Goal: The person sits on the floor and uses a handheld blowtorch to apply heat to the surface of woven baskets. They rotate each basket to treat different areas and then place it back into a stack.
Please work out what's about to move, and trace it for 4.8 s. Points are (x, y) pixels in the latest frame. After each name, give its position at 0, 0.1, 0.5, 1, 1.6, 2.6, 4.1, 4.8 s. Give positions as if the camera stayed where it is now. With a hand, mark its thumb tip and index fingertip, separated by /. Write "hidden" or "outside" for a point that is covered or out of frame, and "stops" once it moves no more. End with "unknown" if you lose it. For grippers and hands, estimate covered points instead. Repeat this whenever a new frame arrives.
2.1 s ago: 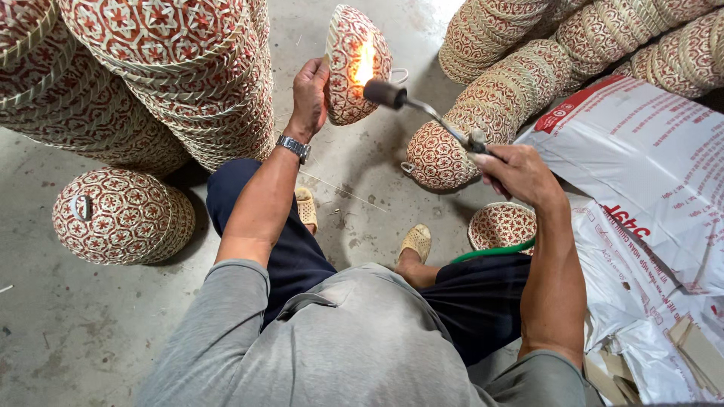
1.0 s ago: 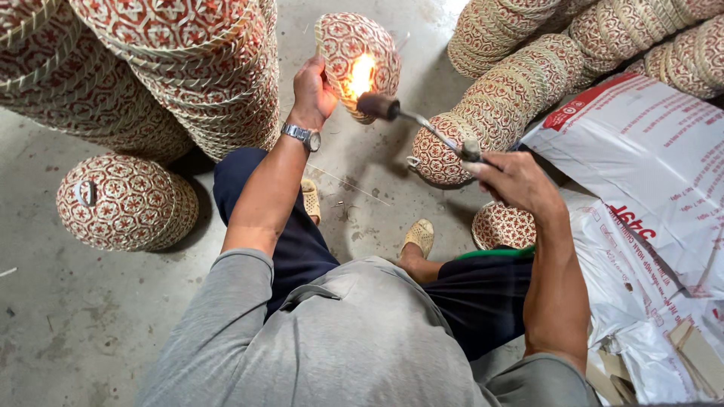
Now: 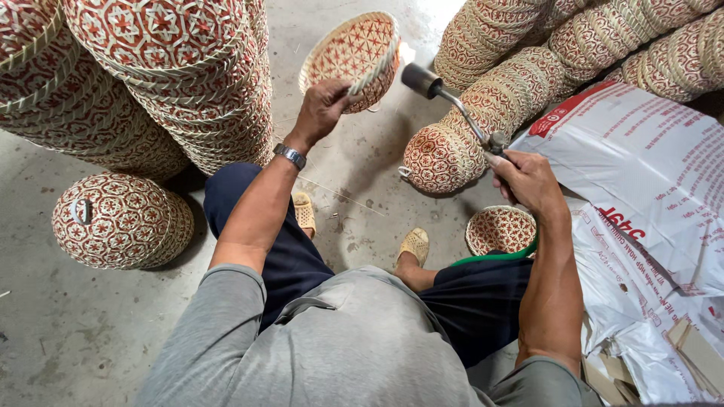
blowtorch with green hose: (471, 122) (466, 130) (469, 126) (434, 144) (475, 117) (445, 129) (495, 112) (481, 138)
red and cream woven basket: (351, 62) (350, 59) (349, 61) (335, 58) (360, 81) (358, 71) (306, 69) (43, 211)
left hand: (356, 96)/(357, 87) (358, 99)/(355, 92) (321, 64)/(325, 61) (300, 64)/(305, 57) (329, 74)/(336, 72) (335, 76)/(342, 68) (229, 105)/(226, 71) (31, 269)/(12, 262)
right hand: (490, 157)/(495, 178) (488, 163)/(494, 182) (492, 165)/(495, 185) (465, 177)/(471, 195) (496, 151)/(497, 173) (472, 160)/(478, 179) (494, 160)/(489, 173) (482, 175)/(480, 195)

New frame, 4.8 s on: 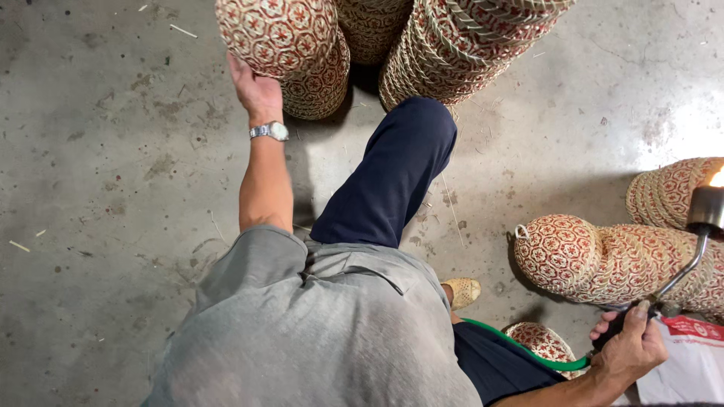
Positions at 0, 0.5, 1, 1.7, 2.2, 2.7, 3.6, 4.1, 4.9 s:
blowtorch with green hose: (681, 276) (661, 279) (667, 280) outside outside outside outside outside outside
red and cream woven basket: (277, 28) (298, 40) (315, 28) (357, 64) stops
red and cream woven basket: (536, 348) (536, 348) (536, 348) (536, 348) (536, 348) (552, 357) (486, 298) (537, 330) (608, 128)
left hand: (238, 63)/(229, 47) (262, 67)/(253, 52) (329, 37)/outside (384, 54)/(378, 2) (530, 290)/(547, 280) (533, 341)/(552, 347) (491, 287)/(493, 269) (549, 320)/(550, 310) (588, 153)/(598, 151)
right hand: (644, 306)/(620, 317) (622, 312)/(603, 322) (628, 312)/(609, 321) (719, 320)/(697, 327) outside/(709, 360) outside outside (699, 324)/(708, 337) (715, 284)/outside

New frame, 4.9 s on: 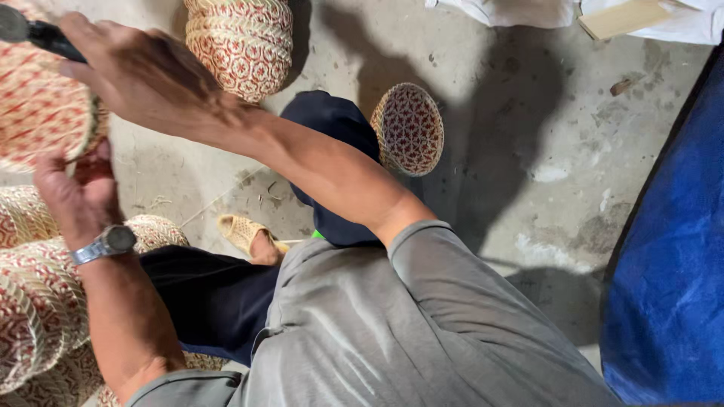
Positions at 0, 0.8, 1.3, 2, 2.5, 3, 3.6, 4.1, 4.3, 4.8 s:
blowtorch with green hose: (14, 25) (63, 63) (70, 114) (71, 81) (77, 66) (67, 55) (63, 51) outside outside outside
red and cream woven basket: (40, 99) outside outside (3, 116) (20, 113) (41, 102) (54, 91) (61, 80) (54, 83) (44, 77)
left hand: (61, 144)/(60, 121) outside outside outside outside outside/(2, 176) outside/(17, 166) outside/(24, 160) outside/(14, 161) outside/(8, 159)
right hand: (62, 64)/(61, 15) (133, 90)/(128, 69) (137, 134)/(135, 112) (132, 105)/(141, 87) (135, 89)/(153, 78) (130, 83)/(157, 83) (130, 73)/(157, 83) (55, 91)/(93, 93) (48, 90)/(84, 89) (70, 90)/(111, 89)

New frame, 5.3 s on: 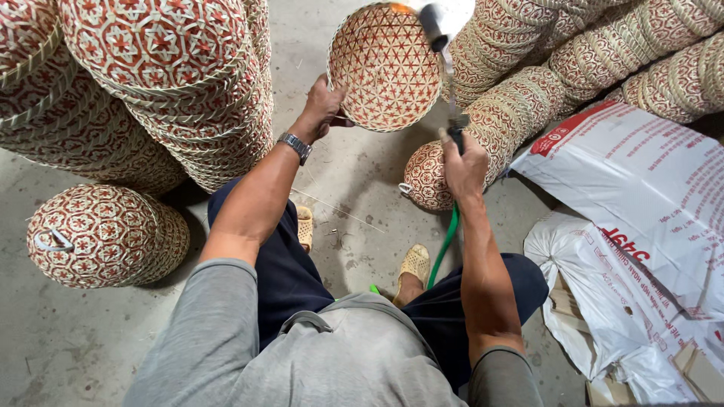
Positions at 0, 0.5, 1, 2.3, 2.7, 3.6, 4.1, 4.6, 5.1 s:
blowtorch with green hose: (450, 85) (496, 88) (479, 97) (410, 117) (409, 139) (428, 134) (452, 128) (455, 128) (439, 115)
red and cream woven basket: (385, 67) (414, 109) (407, 150) (374, 60) (358, 52) (351, 44) (354, 53) (366, 67) (378, 86)
left hand: (348, 81)/(344, 74) (378, 136)/(364, 128) (363, 124)/(373, 124) (334, 87)/(319, 62) (326, 79)/(304, 53) (316, 70)/(295, 54) (310, 61)/(303, 57) (322, 63)/(312, 58) (337, 77)/(330, 76)
right hand: (440, 133)/(443, 145) (462, 126)/(469, 140) (466, 138)/(474, 149) (422, 154)/(434, 160) (429, 172)/(438, 176) (445, 168)/(450, 175) (462, 163)/(466, 174) (464, 161)/(471, 176) (446, 152)/(455, 155)

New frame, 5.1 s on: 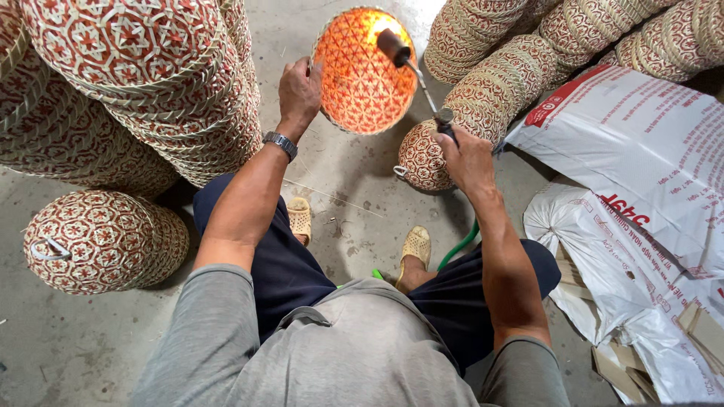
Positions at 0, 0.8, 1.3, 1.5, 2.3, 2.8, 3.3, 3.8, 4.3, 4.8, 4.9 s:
blowtorch with green hose: (429, 97) (456, 107) (473, 113) (464, 118) (451, 112) (453, 119) (454, 126) (467, 122) (473, 116) (451, 111) (439, 111)
red and cream woven basket: (364, 70) (381, 132) (346, 151) (315, 86) (317, 63) (325, 49) (322, 39) (341, 69) (353, 76) (357, 66) (355, 65)
left hand: (320, 63)/(314, 62) (356, 140)/(351, 120) (353, 151)/(348, 148) (332, 95)/(329, 103) (253, 27)/(269, 40) (252, 30)/(277, 29) (247, 29)/(274, 22) (297, 39)/(295, 66) (331, 61)/(335, 77) (333, 66)/(344, 64) (332, 66)/(342, 62)
right hand: (437, 136)/(448, 138) (460, 146)/(463, 158) (475, 156)/(469, 164) (468, 161)/(466, 174) (474, 153)/(472, 170) (478, 160)/(474, 176) (476, 165)/(471, 179) (493, 161)/(488, 179) (487, 149)/(490, 172) (473, 149)/(473, 168) (466, 152)/(466, 169)

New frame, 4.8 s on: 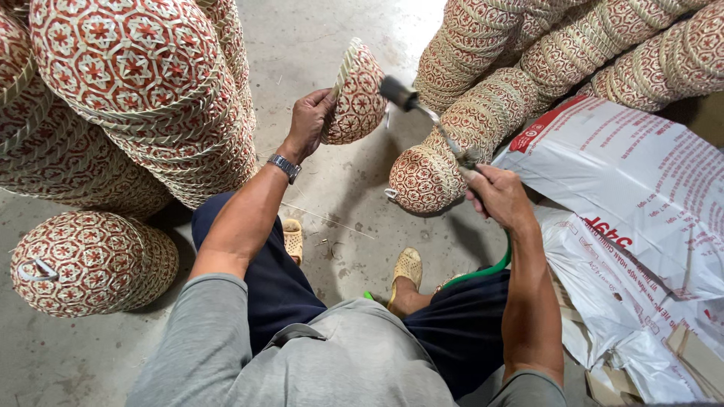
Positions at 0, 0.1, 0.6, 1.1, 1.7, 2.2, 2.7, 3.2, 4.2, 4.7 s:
blowtorch with green hose: (445, 136) (433, 135) (433, 134) (424, 149) (444, 143) (470, 136) (462, 124) (427, 142) (418, 132) (460, 145)
red and cream woven basket: (355, 93) (353, 91) (342, 89) (323, 78) (332, 61) (344, 72) (350, 95) (346, 83) stops
left hand: (332, 92)/(342, 91) (331, 92)/(340, 88) (314, 84)/(321, 79) (282, 75)/(291, 65) (275, 60)/(286, 44) (281, 54)/(288, 46) (320, 72)/(327, 72) (315, 68)/(321, 61) (310, 72)/(318, 68) (300, 62)/(310, 59)
right hand: (466, 171)/(466, 189) (459, 174)/(460, 190) (451, 173)/(454, 189) (446, 187)/(448, 200) (464, 185)/(458, 194) (493, 177)/(488, 190) (484, 162)/(481, 179) (457, 177)/(459, 193) (443, 170)/(446, 188) (483, 176)/(483, 193)

